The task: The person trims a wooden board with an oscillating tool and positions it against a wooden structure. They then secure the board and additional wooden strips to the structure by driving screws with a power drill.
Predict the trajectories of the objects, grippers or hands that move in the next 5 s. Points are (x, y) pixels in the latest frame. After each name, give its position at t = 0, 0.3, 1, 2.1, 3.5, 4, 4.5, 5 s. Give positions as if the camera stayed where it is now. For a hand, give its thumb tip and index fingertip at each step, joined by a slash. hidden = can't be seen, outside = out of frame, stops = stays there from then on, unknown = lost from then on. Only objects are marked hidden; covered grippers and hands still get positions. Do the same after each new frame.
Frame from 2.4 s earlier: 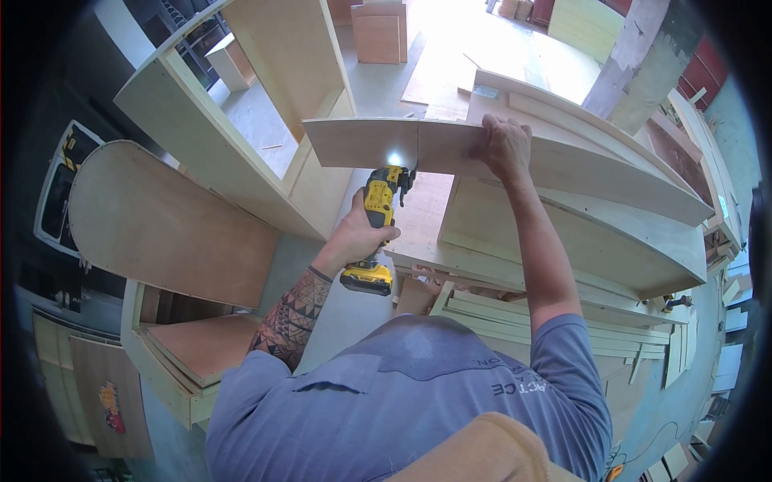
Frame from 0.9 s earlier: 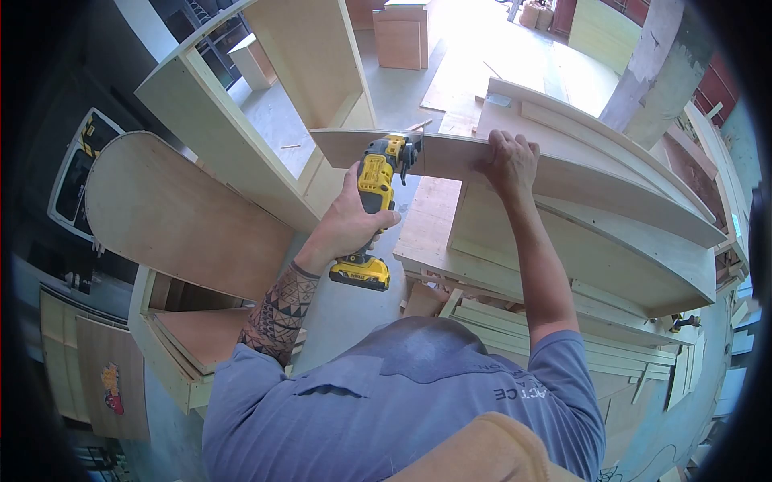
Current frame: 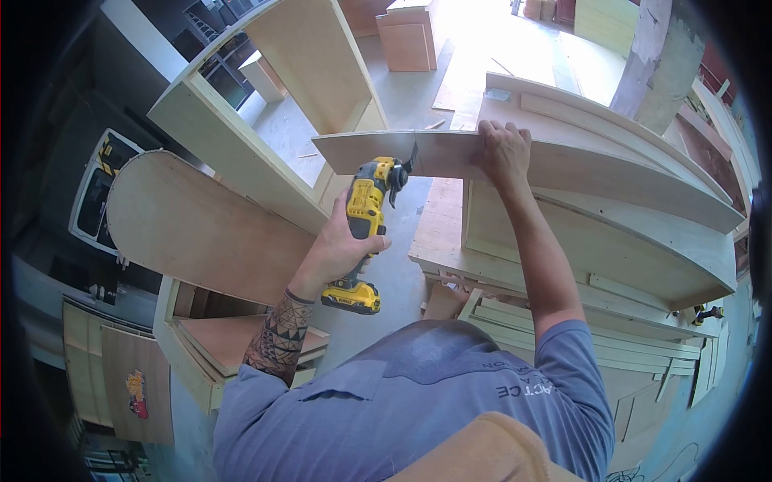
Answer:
yellow and black oscillating tool: (364, 222) (369, 222) (370, 219) (373, 225) hidden (392, 220) (625, 195) (633, 199)
long wide plywood boards: (567, 171) (567, 171) (567, 171) (569, 175) (637, 206) stops
short plywood offcut: (359, 151) (361, 152) (362, 152) (367, 149) (541, 171) (536, 309) (566, 312) (566, 312)
left hand: (387, 241)/(355, 192) (388, 236)/(357, 188) (389, 232)/(359, 187) (390, 235)/(367, 197) (365, 352)/(353, 335) (414, 233)/(386, 198) (628, 217)/(632, 185) (643, 182)/(636, 164)
right hand: (474, 158)/(483, 137) (476, 161)/(485, 141) (473, 162)/(484, 143) (471, 163)/(482, 142) (550, 192)/(561, 173) (538, 322)/(544, 320) (565, 424)/(561, 430) (589, 409)/(585, 412)

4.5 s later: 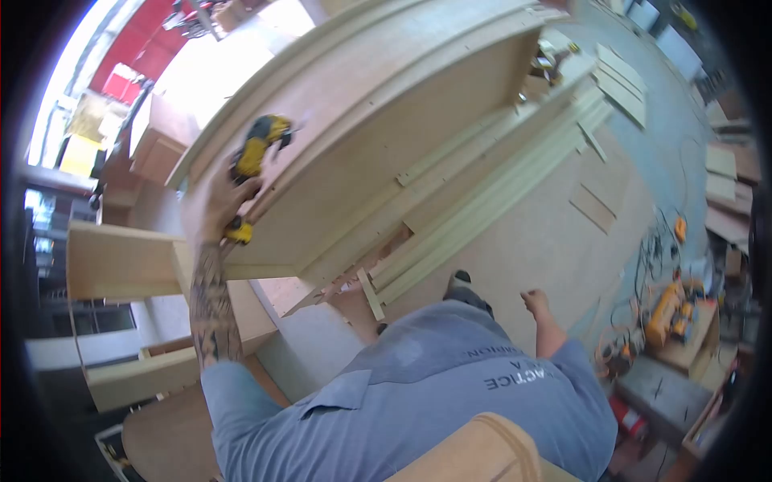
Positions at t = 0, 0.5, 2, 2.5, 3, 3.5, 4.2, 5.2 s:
yellow and black oscillating tool: (250, 166) (291, 131) (381, 132) (492, 136) (426, 153) (372, 119) (270, 142) (272, 147)
long wide plywood boards: (368, 78) (368, 78) (340, 99) (331, 116) (293, 167) (316, 177) (239, 242) (262, 289)
left hand: (257, 184)/(241, 156) (277, 114)/(270, 104) (249, 198)/(227, 172) (271, 240)/(250, 194) (253, 325)/(240, 324) (319, 340)/(315, 345) (319, 369)/(331, 375) (287, 318)/(295, 328)
right hand: (519, 292)/(524, 298) (518, 267)/(520, 269) (402, 144)/(390, 116) (492, 152)/(493, 131) (443, 157)/(428, 135) (396, 128)/(377, 106) (283, 151)/(270, 135) (471, 227)/(477, 209)

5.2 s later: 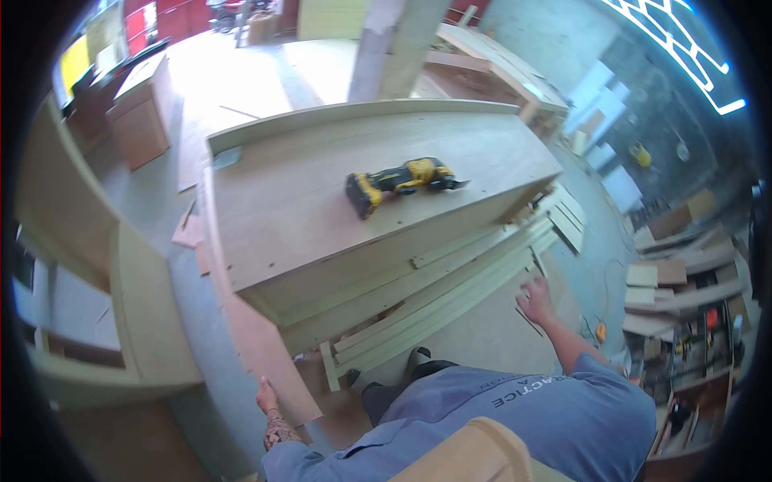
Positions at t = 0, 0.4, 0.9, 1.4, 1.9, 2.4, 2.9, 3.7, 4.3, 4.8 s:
long wide plywood boards: (247, 331) (258, 334) (293, 355) hidden hidden hidden hidden hidden hidden hidden
pale long wooden strip: hidden hidden hidden (555, 161) (555, 161) (555, 161) (555, 161) (509, 128) (509, 133) (514, 136)
left hand: (262, 374)/(264, 389) (273, 345)/(269, 353) (427, 364)/(419, 363) (517, 287)/(513, 281) (576, 164)/(570, 157) (526, 122)/(517, 103) (513, 122)/(513, 102) stops
right hand: (518, 302)/(524, 290) (528, 389)/(533, 390) (520, 405)/(519, 408) (528, 385)/(525, 388) (569, 318)/(566, 322) (577, 191)/(574, 189) (507, 166)/(504, 158) (489, 159)/(484, 148) (491, 163)/(488, 156) (498, 164)/(494, 156)

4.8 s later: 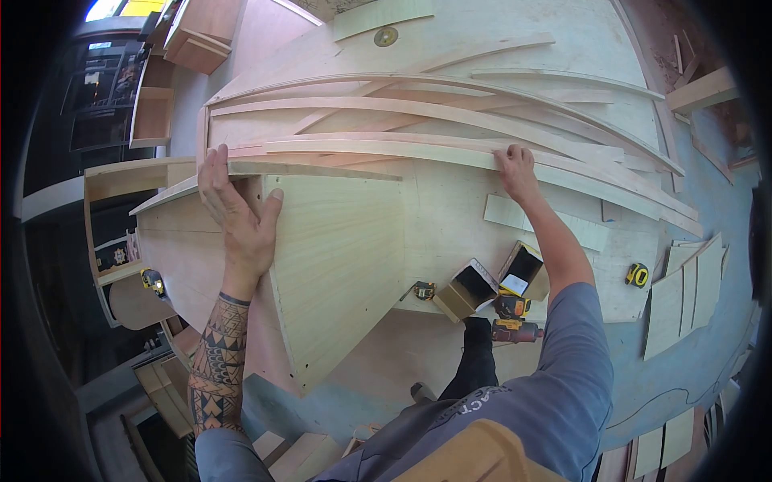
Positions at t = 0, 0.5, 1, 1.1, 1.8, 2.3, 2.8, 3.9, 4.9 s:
pale long wooden strip: (464, 155) (474, 158) (494, 176) (495, 168) (457, 179) (461, 165) (222, 418) (120, 355) (157, 254)
long reddish plywood strip: (464, 143) (464, 143) (464, 143) (464, 143) hidden hidden (473, 88) (230, 155) (239, 166)
left hand: (275, 194)/(223, 147) (272, 192)/(223, 150) (271, 190)/(225, 150) (272, 190)/(225, 150) (274, 193)/(227, 149) (271, 191)/(221, 150) (255, 192)/(201, 153) (145, 332)/(101, 323) (180, 293)/(164, 279)
right hand: (502, 172)/(497, 150) (504, 169)/(500, 155) (501, 173)/(501, 157) (501, 170)/(501, 158) (503, 189)/(500, 180) (525, 176)/(524, 159) (734, 235)/(751, 206) outside (195, 228)/(176, 210)

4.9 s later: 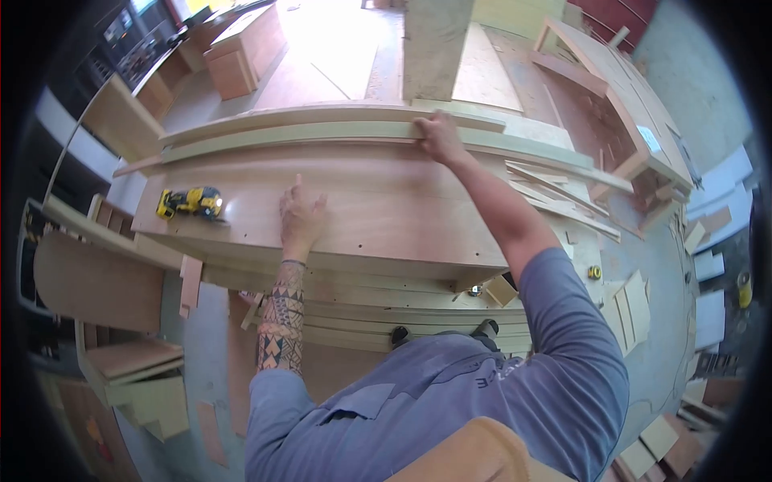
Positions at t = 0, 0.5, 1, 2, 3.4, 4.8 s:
pale long wooden strip: (380, 131) (322, 134) (308, 127) (346, 151) (486, 150) (486, 150)
long reddish plywood strip: (404, 142) (358, 139) (331, 138) (386, 176) (386, 176) (454, 236)
left hand: (322, 197)/(295, 176) (323, 198)/(297, 177) (321, 199)/(291, 180) (318, 192)/(282, 173) (395, 193)/(383, 156) (483, 165)/(475, 138)
right hand: (415, 143)/(412, 122) (357, 138)/(356, 126) (333, 130)/(339, 120) (357, 165)/(362, 149) (641, 267)/(640, 267) (558, 234)/(558, 234)

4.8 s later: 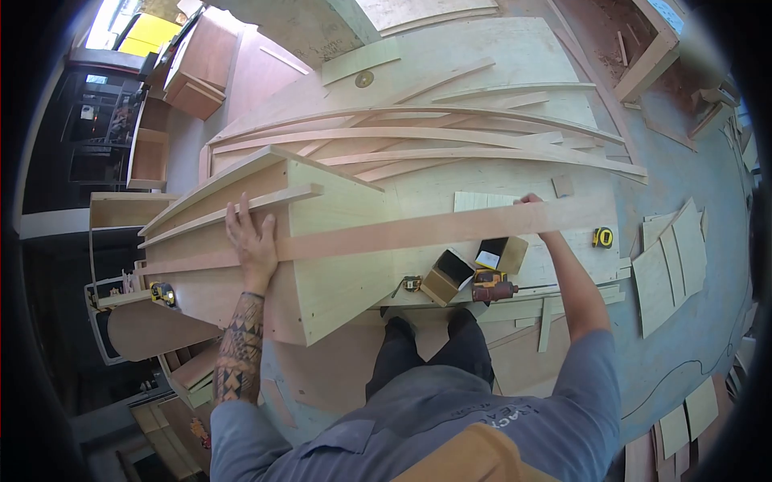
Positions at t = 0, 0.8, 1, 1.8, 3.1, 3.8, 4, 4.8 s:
long reddish plywood strip: (362, 239) (327, 336) (328, 345) (329, 353) (337, 352) (335, 348) (337, 335) (343, 257)
long thin plywood strip: (464, 153) (464, 153) (464, 153) (421, 177) (412, 180) (412, 180) (407, 181) (496, 182)
long thin plywood strip: (452, 135) (427, 131) (417, 132) (435, 135) (420, 136) (402, 130) (432, 135) (432, 135)
right hand: (512, 204)/(518, 200) (472, 147)/(489, 133) (472, 148)/(490, 134) (460, 191)/(459, 180) (468, 163)/(474, 152) (460, 170)/(466, 155) (451, 187)/(453, 176) (509, 196)/(525, 189)

